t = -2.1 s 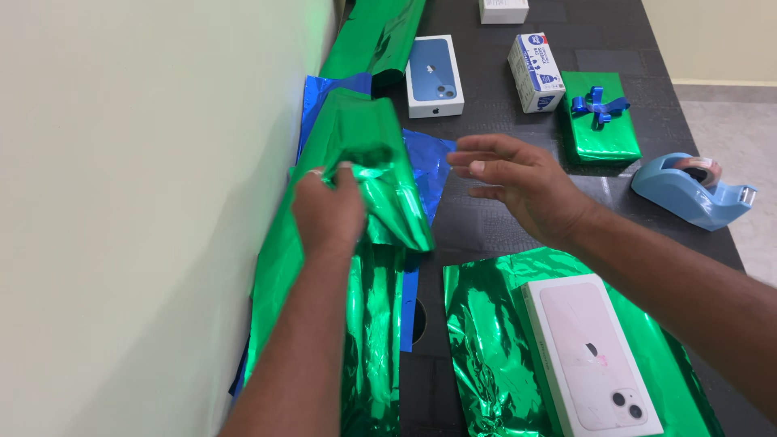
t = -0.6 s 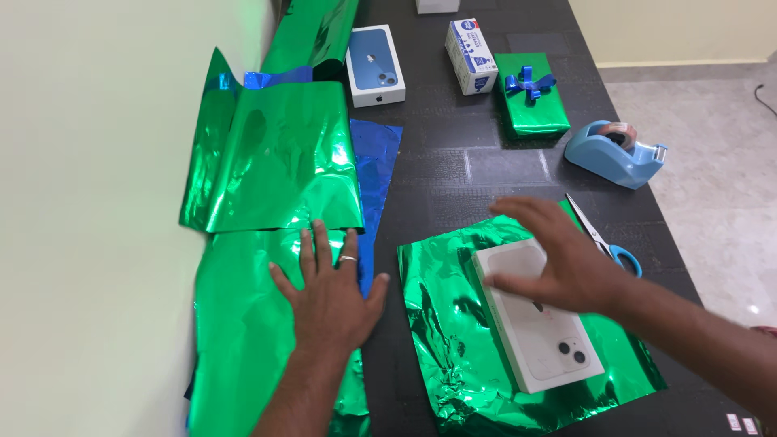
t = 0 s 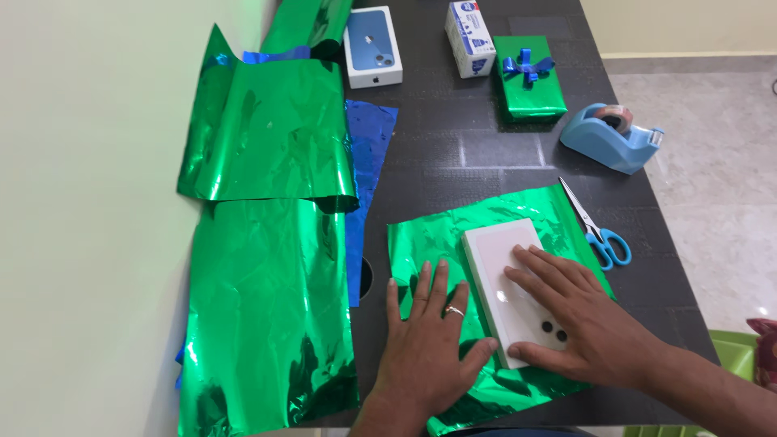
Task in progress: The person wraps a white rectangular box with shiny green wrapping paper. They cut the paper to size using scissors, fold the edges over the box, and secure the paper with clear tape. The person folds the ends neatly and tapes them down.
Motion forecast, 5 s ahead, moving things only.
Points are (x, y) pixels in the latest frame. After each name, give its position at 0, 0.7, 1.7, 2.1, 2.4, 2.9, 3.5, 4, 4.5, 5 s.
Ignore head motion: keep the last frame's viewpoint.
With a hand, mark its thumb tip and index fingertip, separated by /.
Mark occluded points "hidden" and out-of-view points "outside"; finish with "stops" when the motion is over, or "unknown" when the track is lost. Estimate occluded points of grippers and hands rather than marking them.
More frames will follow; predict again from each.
white iPhone box: (515, 289) (492, 225) (498, 220) (495, 218) (486, 216) (479, 208) (478, 213) (491, 225) stops
green wrapping paper sheet: (480, 303) (446, 235) (482, 231) (438, 216) (437, 217) (452, 220) (467, 258) (487, 265) (486, 256) (489, 256)
left hand: (494, 343)/(458, 282) (427, 252)/(372, 216) (489, 233)/(441, 207) (492, 242)/(451, 225) (497, 241)/(461, 228) (504, 207)/(462, 216) (487, 204)/(443, 206) (462, 259)/(469, 194) (457, 248)/(462, 194) (462, 249)/(465, 199)
right hand: (515, 351)/(507, 269) (484, 253)/(500, 189) (574, 243)/(591, 225) (541, 233)/(541, 209) (518, 241)/(518, 217) (497, 273)/(512, 222) (493, 267)/(502, 207) (531, 255)/(487, 202) (539, 240)/(566, 188) (509, 243)/(508, 185)

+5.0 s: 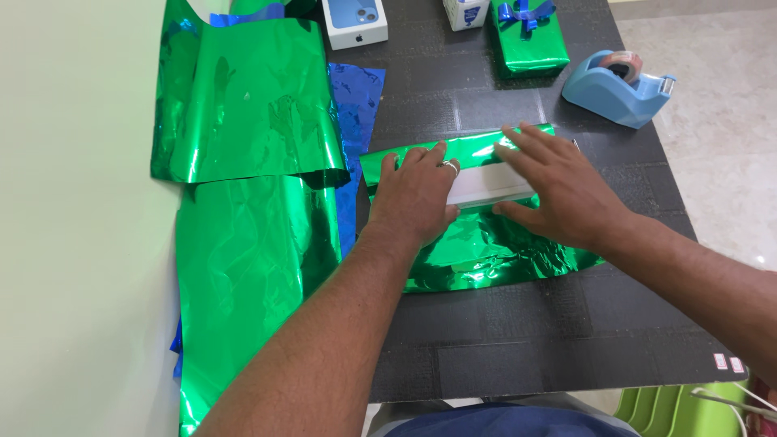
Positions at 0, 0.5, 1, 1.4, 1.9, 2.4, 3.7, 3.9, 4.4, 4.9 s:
blue tape dispenser: (617, 89) (617, 89) (615, 88) (570, 96) (559, 95) stops
clear tape piece: hidden hidden hidden hidden hidden hidden hidden hidden (579, 145) (484, 138)
left hand: (451, 217)/(453, 164) (451, 213)/(455, 169) (447, 210)/(455, 166) (444, 214)/(452, 170) (438, 210)/(450, 168) (440, 212)/(451, 168) (441, 212)/(451, 168) (440, 211)/(451, 168) (441, 213)/(451, 164) (437, 205)/(473, 134)
right hand: (500, 209)/(499, 147) (507, 195)/(509, 152) (628, 126)/(661, 83) (571, 128)/(601, 110) (556, 124)/(593, 103) (561, 131)/(586, 113) (605, 117)/(605, 112) (605, 122)/(603, 115) (589, 140)/(590, 137) (492, 135)/(492, 117)

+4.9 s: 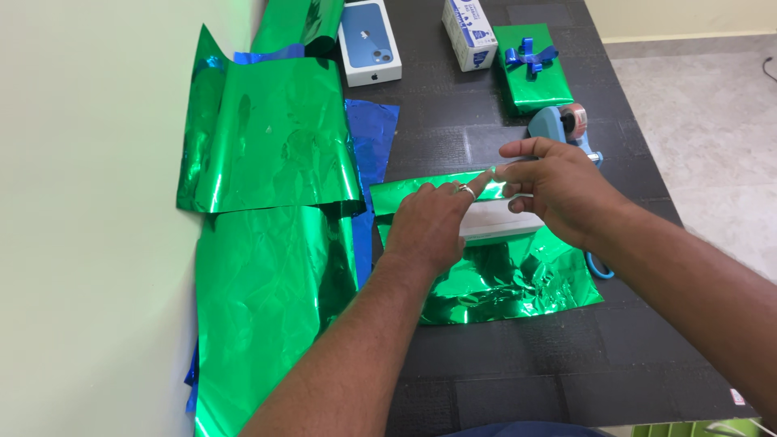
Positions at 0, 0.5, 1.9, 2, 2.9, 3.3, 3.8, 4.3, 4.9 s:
clear tape piece: (497, 171) (495, 173) (508, 185) (508, 182) (479, 194) (478, 195) hidden hidden hidden
left hand: (450, 234)/(486, 168) (452, 233)/(493, 166) (460, 243)/(461, 182) (461, 241)/(463, 179) (460, 241)/(461, 183) (458, 234)/(462, 194) (459, 238)/(463, 185) (479, 266)/(477, 217) (473, 253)/(469, 245)
right hand: (505, 169)/(504, 152) (498, 180)/(495, 168) (515, 194)/(512, 188) (514, 192)/(511, 187) (492, 202)/(486, 196) (489, 202)/(487, 196) (483, 205)/(475, 171) (516, 193)/(520, 171) (541, 271)/(537, 252)

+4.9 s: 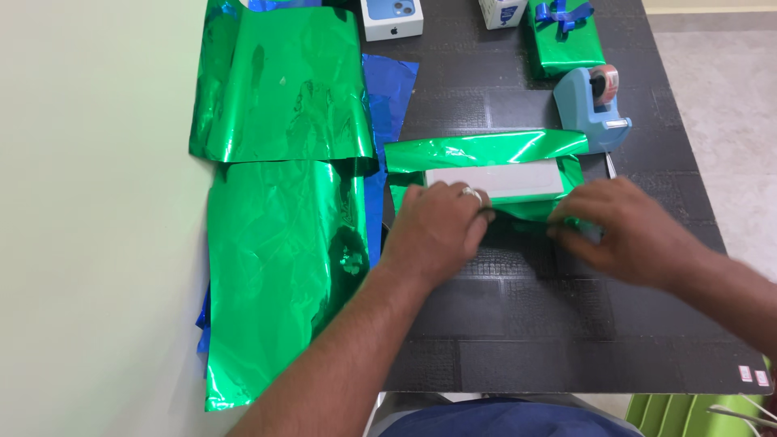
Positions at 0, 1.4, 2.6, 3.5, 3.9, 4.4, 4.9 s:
green wrapping paper sheet: (500, 204) (476, 173) (502, 152) (492, 160) (487, 150) stops
left hand: (486, 220)/(481, 212) (449, 160)/(448, 137) (481, 171)/(463, 119) (468, 204)/(475, 176) (473, 199)/(461, 186) (464, 178)/(473, 173) (475, 197)/(471, 178)
right hand: (554, 242)/(551, 223) (506, 162)/(508, 120) (510, 213)/(512, 173) (516, 205)/(511, 173) (513, 183)/(503, 168) (511, 189)/(500, 154) (546, 157)/(561, 125)

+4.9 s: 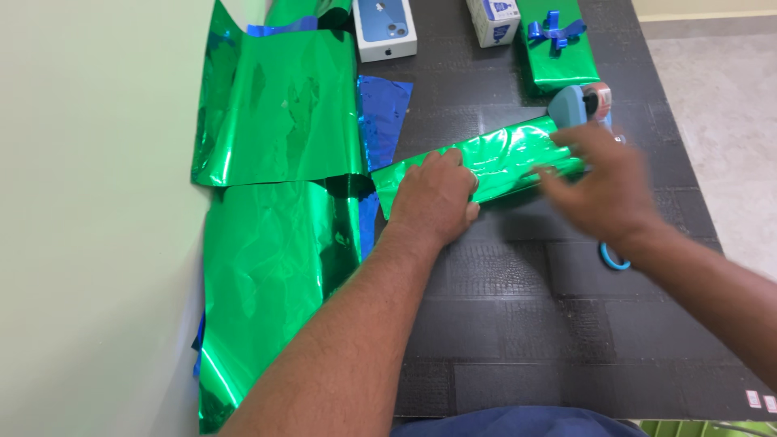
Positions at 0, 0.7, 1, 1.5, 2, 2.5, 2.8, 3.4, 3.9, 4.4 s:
clear tape piece: hidden hidden hidden hidden hidden hidden hidden (598, 174) (509, 174) (483, 191)
right hand: (541, 172)/(555, 140) (592, 151)/(614, 145) (596, 141)/(611, 143) (633, 124)/(630, 139) (634, 132)/(627, 145) (627, 139)/(624, 146) (625, 145)/(625, 148) (607, 170)/(602, 173) (517, 176)/(512, 168) (490, 187)/(501, 179)

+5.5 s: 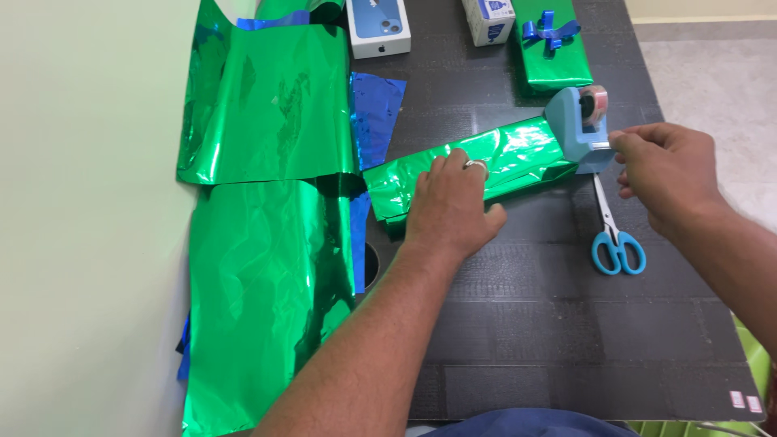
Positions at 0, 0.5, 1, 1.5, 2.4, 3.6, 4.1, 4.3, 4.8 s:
blue tape dispenser: (579, 127) (579, 126) (573, 115) (572, 116) (579, 112) stops
clear tape piece: hidden hidden hidden hidden hidden (541, 138) (538, 140) (535, 168) (519, 176)
left hand: (494, 210)/(478, 178) (578, 183)/(556, 153) (577, 159)/(571, 141) (560, 147)/(562, 143) (580, 159)/(593, 139) (529, 123)/(523, 131) (528, 133)/(520, 142) (503, 143)/(499, 140) (494, 167)/(504, 158)
right hand: (611, 142)/(612, 143) (604, 135)/(603, 142) (593, 131)/(595, 140) (605, 123)/(595, 136) (592, 159)/(587, 158) (560, 134)/(556, 130) (551, 143)/(544, 155) (550, 159)/(544, 170) (530, 173)/(524, 186)

